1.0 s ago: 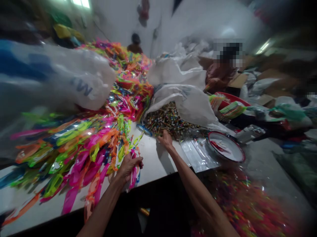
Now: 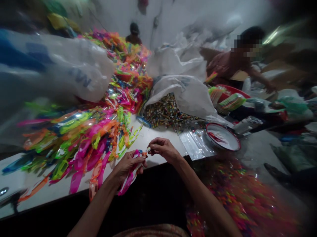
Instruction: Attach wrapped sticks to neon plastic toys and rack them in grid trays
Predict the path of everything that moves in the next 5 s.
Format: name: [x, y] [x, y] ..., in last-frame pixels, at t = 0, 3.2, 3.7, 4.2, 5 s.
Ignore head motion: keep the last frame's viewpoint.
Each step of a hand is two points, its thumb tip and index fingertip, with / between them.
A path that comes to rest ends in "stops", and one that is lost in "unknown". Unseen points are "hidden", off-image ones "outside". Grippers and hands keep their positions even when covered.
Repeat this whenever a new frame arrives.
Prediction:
bunch of pink and white plastic toys: [130, 178] [137, 174] [134, 186] [134, 191] [135, 178]
green and white wrapped stick: [149, 150] [155, 154] [161, 166] [163, 171] [159, 163]
yellow wrapped stick: hidden [154, 132] [155, 164] [155, 167] [154, 156]
left hand: [146, 157]/[145, 158] [149, 158]/[149, 160] [153, 169]/[154, 169] [153, 172]/[153, 176] [150, 163]/[151, 167]
right hand: [151, 146]/[151, 144] [155, 134]/[153, 135] [156, 161]/[153, 159] [157, 165]/[154, 164] [151, 127]/[150, 125]

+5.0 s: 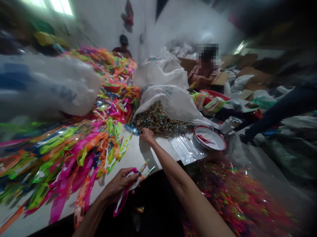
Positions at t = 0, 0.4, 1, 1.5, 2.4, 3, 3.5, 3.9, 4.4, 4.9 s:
bunch of pink and white plastic toys: [125, 192] [118, 202] [119, 210] [115, 214] [112, 217] [112, 221] [88, 135] hidden hidden hidden
green and white wrapped stick: [150, 172] [150, 180] [154, 192] [153, 197] [152, 203] [154, 210] hidden hidden hidden hidden
yellow wrapped stick: [144, 166] [145, 173] [148, 181] [148, 185] [148, 190] [149, 195] hidden hidden hidden hidden
pink-tipped wrapped stick: hidden [139, 161] [142, 176] [140, 179] [140, 181] [140, 187] hidden hidden hidden hidden
left hand: [140, 174]/[142, 177] [138, 181]/[140, 185] [142, 192]/[142, 197] [140, 195]/[143, 196] [138, 201]/[139, 205] [139, 201]/[138, 206] [100, 134]/[98, 137] [101, 133]/[104, 126] [128, 128]/[131, 127] [132, 134]/[133, 134]
right hand: [142, 135]/[141, 133] [143, 157]/[140, 156] [144, 173]/[142, 173] [143, 176]/[141, 176] [142, 178]/[140, 179] [142, 184]/[141, 185] [151, 143]/[151, 145] [135, 145]/[136, 143] [119, 148]/[116, 146] [155, 126]/[155, 122]

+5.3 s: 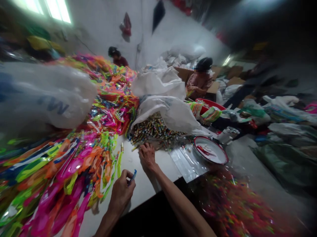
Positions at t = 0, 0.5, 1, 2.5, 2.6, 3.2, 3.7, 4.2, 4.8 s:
blue plastic toy: [132, 178] [125, 182] [125, 209] hidden hidden hidden hidden hidden hidden
gold wrapped stick: hidden [138, 172] [137, 186] [126, 184] [120, 167] hidden hidden hidden hidden
bunch of green, orange and pink plastic toys: hidden hidden hidden hidden hidden hidden [116, 117] [125, 139] [130, 185]
pink plastic toy: hidden hidden hidden hidden hidden hidden hidden [141, 151] [134, 170]
yellow wrapped stick: hidden hidden hidden hidden hidden [137, 151] [136, 151] [146, 156] [159, 162]
left hand: [133, 178]/[132, 178] [133, 178]/[133, 183] [136, 193]/[136, 199] [126, 184]/[123, 196] [120, 181]/[116, 190] [125, 126]/[123, 119] [127, 117]/[125, 117] [132, 132]/[128, 134] [133, 186]/[129, 184]
right hand: [141, 150]/[140, 148] [140, 164]/[140, 163] [139, 182]/[139, 176] [128, 174]/[129, 177] [130, 161]/[130, 163] [139, 157]/[136, 157] [139, 153]/[136, 155] [141, 155]/[139, 153] [159, 164]/[160, 162]

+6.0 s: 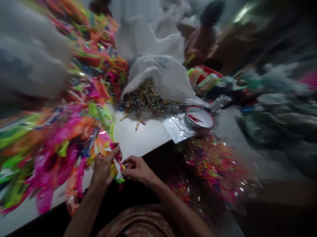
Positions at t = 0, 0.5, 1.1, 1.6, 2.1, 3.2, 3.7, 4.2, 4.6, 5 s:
bunch of green, orange and pink plastic toys: [115, 162] [127, 165] [117, 161] [117, 162] [118, 163] [104, 140] [97, 129] [98, 146] [105, 148] [113, 162]
pink plastic toy: [105, 138] [125, 139] [119, 136] [121, 141] [123, 142] hidden hidden [120, 130] stops
multicolored wrapped stick: hidden hidden hidden [134, 145] [129, 144] [117, 136] [114, 124] [137, 122] [122, 124] [126, 136]
left hand: [123, 149]/[118, 146] [135, 156]/[132, 149] [129, 149]/[128, 148] [131, 152]/[128, 152] [132, 155]/[130, 153] [118, 138]/[120, 143] [103, 123]/[100, 129] [108, 129]/[109, 133] [121, 139]/[120, 139] [119, 138]/[125, 145]
right hand: [121, 171]/[122, 165] [128, 158]/[129, 158] [140, 136]/[138, 134] [131, 133]/[134, 135] [128, 136]/[132, 138] [118, 128]/[122, 130] [114, 115]/[118, 115] [136, 125]/[136, 124] [121, 126]/[121, 126] [126, 140]/[126, 137]

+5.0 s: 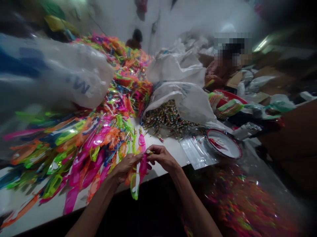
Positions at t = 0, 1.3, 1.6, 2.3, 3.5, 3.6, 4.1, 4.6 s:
bunch of green, orange and pink plastic toys: [135, 176] [126, 183] [125, 186] [131, 160] [128, 182] [127, 183] [127, 185] [128, 178]
multicolored wrapped stick: [149, 152] [147, 164] [146, 165] [138, 165] hidden hidden hidden hidden
left hand: [144, 152]/[146, 161] [145, 165]/[144, 170] [144, 166]/[143, 171] [136, 166]/[135, 170] [145, 164]/[143, 172] [145, 165]/[142, 173] [145, 167]/[145, 175] [146, 166]/[145, 178]
right hand: [149, 156]/[149, 153] [149, 162]/[147, 165] [148, 163]/[146, 167] [136, 168]/[138, 170] [147, 152]/[149, 150] [146, 152]/[148, 149] [150, 157]/[150, 150] [149, 158]/[149, 153]

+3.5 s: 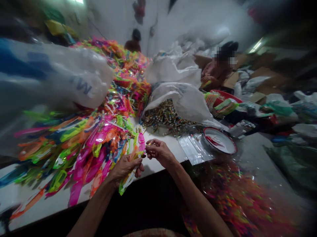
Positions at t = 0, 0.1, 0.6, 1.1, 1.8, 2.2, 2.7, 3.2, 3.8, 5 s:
bunch of green, orange and pink plastic toys: [129, 174] [128, 175] [128, 176] [129, 171] [120, 137] hidden hidden hidden hidden hidden
orange plastic toy: hidden hidden hidden hidden hidden [127, 152] [128, 174] [129, 170] [129, 150] hidden
pale wrapped stick: hidden hidden hidden hidden [143, 130] [144, 132] [144, 148] [145, 151] [140, 143] hidden
left hand: [145, 157]/[143, 165] [145, 158]/[142, 166] [144, 160]/[145, 168] [146, 160]/[145, 170] [126, 126]/[124, 133] [135, 143]/[137, 148] [144, 154]/[143, 155] [145, 156]/[143, 160] [141, 143]/[136, 151] unknown
right hand: [146, 147]/[148, 145] [146, 147]/[148, 145] [149, 151]/[149, 145] [148, 153]/[148, 148] [145, 131]/[145, 130] [146, 133]/[146, 133] [147, 143]/[147, 146] [147, 146]/[148, 151] [142, 137]/[141, 142] unknown

